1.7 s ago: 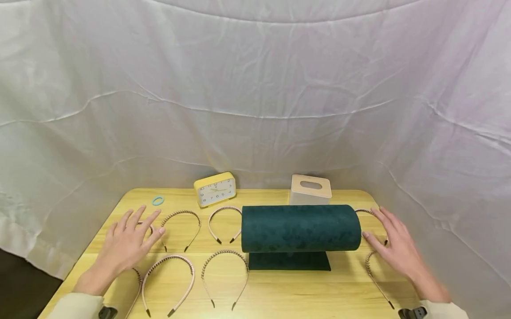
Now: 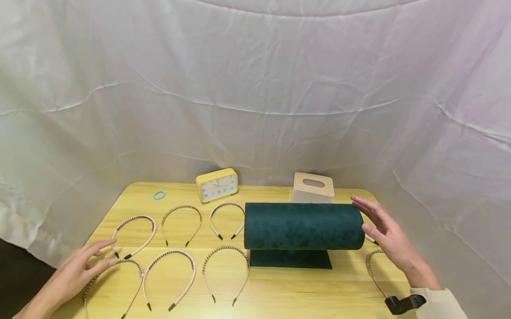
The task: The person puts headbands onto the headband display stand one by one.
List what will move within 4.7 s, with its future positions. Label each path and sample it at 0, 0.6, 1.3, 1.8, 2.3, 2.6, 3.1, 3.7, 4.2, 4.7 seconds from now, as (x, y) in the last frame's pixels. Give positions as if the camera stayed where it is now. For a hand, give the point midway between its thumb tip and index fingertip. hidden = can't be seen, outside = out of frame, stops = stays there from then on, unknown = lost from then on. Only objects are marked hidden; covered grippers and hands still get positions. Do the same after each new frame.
brown and pink braided headband: (120, 261) (120, 261) (118, 261) (118, 261) (117, 260) (116, 258) (115, 256) (109, 251) (103, 241) (102, 240)
left hand: (118, 250) (112, 264) (112, 266) (111, 265) (109, 264) (107, 264) (105, 263) (101, 259) (99, 248) (106, 245)

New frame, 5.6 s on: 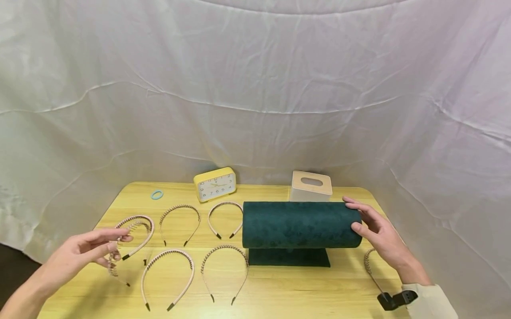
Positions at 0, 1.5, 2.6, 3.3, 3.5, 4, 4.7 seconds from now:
brown and pink braided headband: (113, 243) (177, 231) (231, 224) (244, 220) (246, 220) (248, 221) (252, 222)
left hand: (123, 239) (181, 238) (235, 235) (252, 224) (253, 222) (255, 219) (258, 224)

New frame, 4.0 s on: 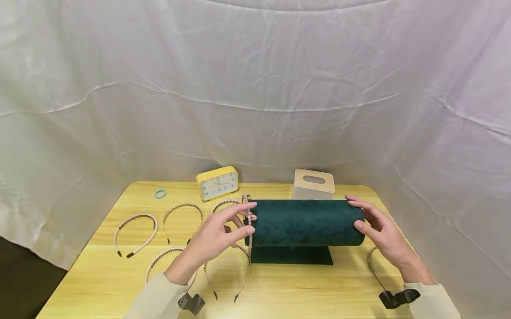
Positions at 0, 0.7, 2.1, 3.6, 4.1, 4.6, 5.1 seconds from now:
brown and pink braided headband: (250, 219) (254, 220) (262, 221) (293, 223) (296, 224) (300, 224) (302, 223)
left hand: (257, 217) (260, 222) (266, 221) (297, 222) (300, 224) (303, 224) (306, 224)

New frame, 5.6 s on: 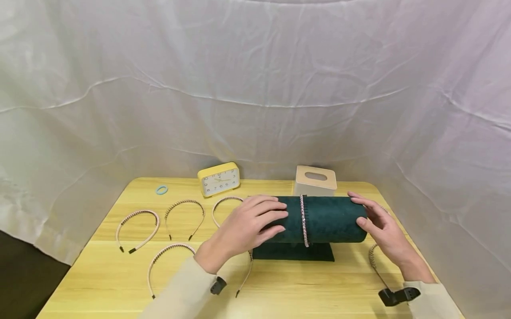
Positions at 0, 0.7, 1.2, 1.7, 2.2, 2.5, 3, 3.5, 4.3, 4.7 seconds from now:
left hand: (287, 222) (218, 222) (184, 232) (167, 243) (166, 249) stops

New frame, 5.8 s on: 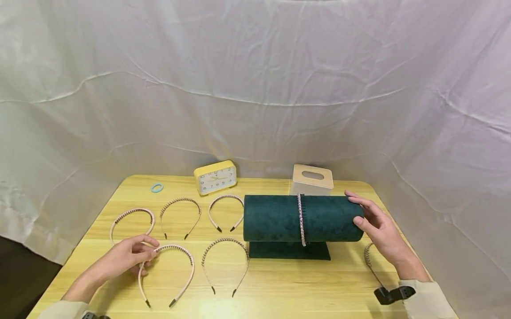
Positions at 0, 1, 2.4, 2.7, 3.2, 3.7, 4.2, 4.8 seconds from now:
pale pink toothed headband: (168, 245) (164, 242) (162, 217) (172, 221) (199, 220) (222, 219) (241, 220) (248, 216)
left hand: (160, 250) (154, 246) (157, 227) (172, 228) (200, 225) (225, 223) (245, 222) (252, 217)

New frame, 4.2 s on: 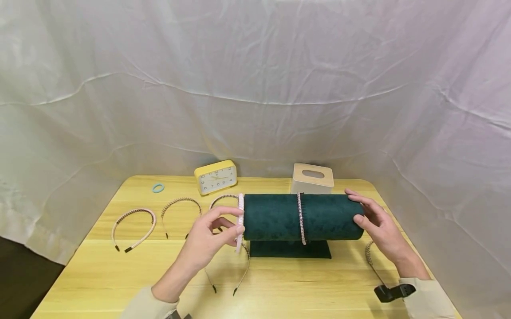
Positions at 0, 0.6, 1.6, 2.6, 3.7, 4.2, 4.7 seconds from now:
pale pink toothed headband: (241, 219) (248, 216) (250, 216) (262, 216) (288, 217) (294, 218) (296, 217)
left hand: (245, 221) (252, 216) (252, 216) (265, 220) (292, 221) (297, 221) (300, 221)

